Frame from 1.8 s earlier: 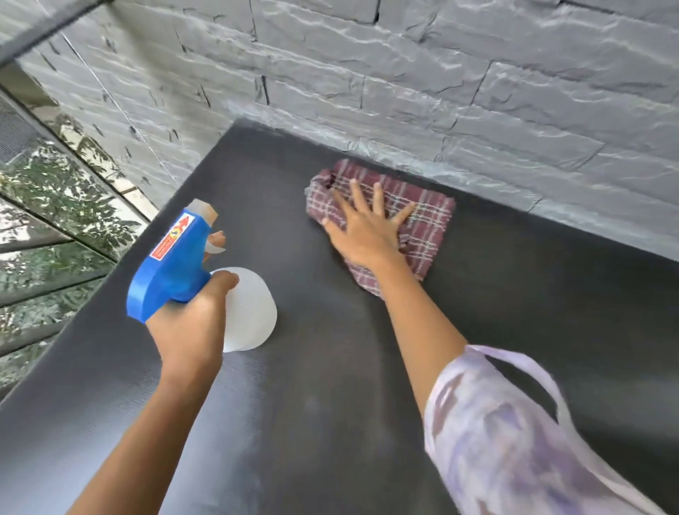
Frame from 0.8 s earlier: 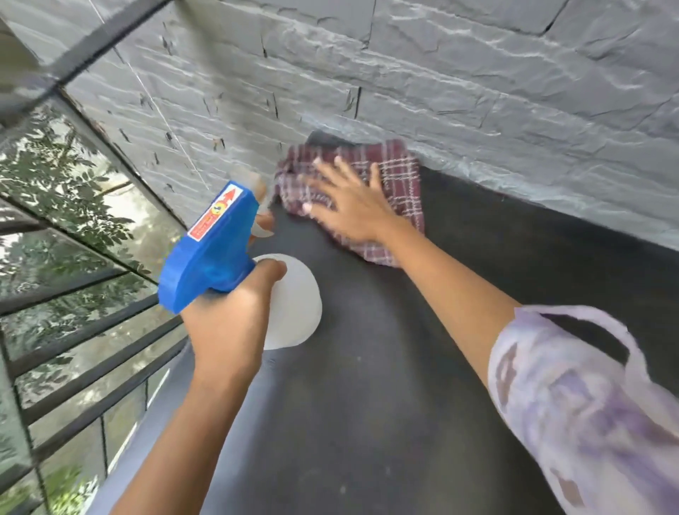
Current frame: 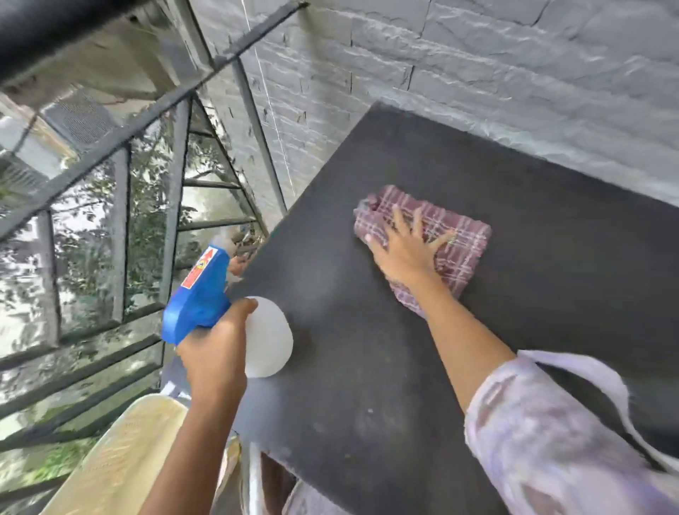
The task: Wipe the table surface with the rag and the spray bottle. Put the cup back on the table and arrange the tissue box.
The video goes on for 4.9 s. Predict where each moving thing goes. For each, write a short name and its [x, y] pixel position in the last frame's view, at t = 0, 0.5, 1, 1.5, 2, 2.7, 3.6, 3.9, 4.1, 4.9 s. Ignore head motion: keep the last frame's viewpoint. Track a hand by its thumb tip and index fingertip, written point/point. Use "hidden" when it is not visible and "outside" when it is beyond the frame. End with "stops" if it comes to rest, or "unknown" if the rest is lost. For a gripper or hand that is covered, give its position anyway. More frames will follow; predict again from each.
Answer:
white spray bottle with blue trigger head: [236, 321] [174, 455] outside outside outside outside outside outside outside hidden
maroon plaid rag: [422, 244] [501, 386] [374, 476] [238, 411] outside [176, 472] [178, 483] stops
left hand: [250, 296]/[228, 295] [180, 432]/[139, 460] outside outside outside outside outside outside outside outside
right hand: [372, 233]/[380, 214] [431, 367]/[441, 333] [293, 480]/[317, 420] [193, 440]/[179, 397] outside/[139, 489] [149, 459]/[162, 423] outside outside outside outside

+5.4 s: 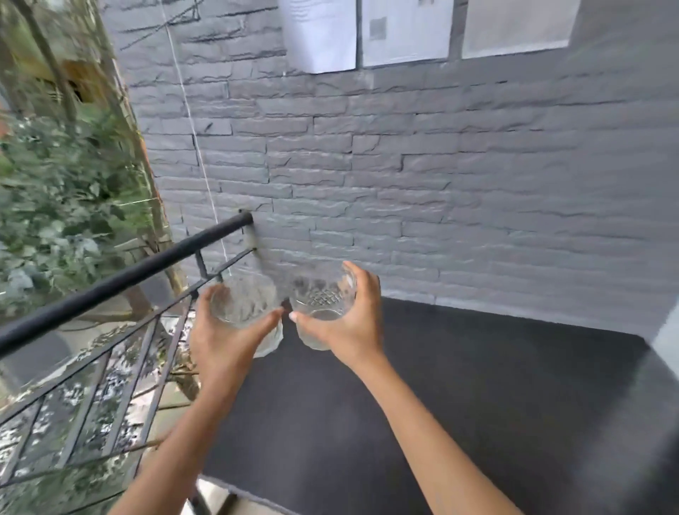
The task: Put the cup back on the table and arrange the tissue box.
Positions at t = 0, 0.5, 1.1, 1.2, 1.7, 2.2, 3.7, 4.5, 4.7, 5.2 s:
clear drinking glass: [248, 311] [419, 299] [435, 340] [434, 344] [432, 348] [436, 346] hidden [430, 352] stops
clear drinking glass: [321, 304] [491, 305] [507, 350] [503, 353] [499, 361] [499, 359] hidden [493, 364] stops
wooden holder with white tissues: hidden hidden hidden hidden hidden hidden outside [188, 432] [232, 361] [429, 285]
left hand: [284, 310]/[235, 282] [444, 299]/[406, 274] [459, 344]/[423, 322] [457, 348]/[423, 326] [454, 353]/[426, 330] [454, 365]/[417, 329] outside [118, 420]/[178, 403] [172, 336]/[225, 329] [402, 247]/[441, 262]
right hand: [296, 316]/[342, 263] [472, 314]/[504, 275] [491, 352]/[521, 333] [487, 355]/[515, 337] [483, 363]/[510, 347] [482, 367]/[513, 341] outside [165, 442]/[189, 448] [212, 364]/[236, 371] [416, 273]/[425, 280]

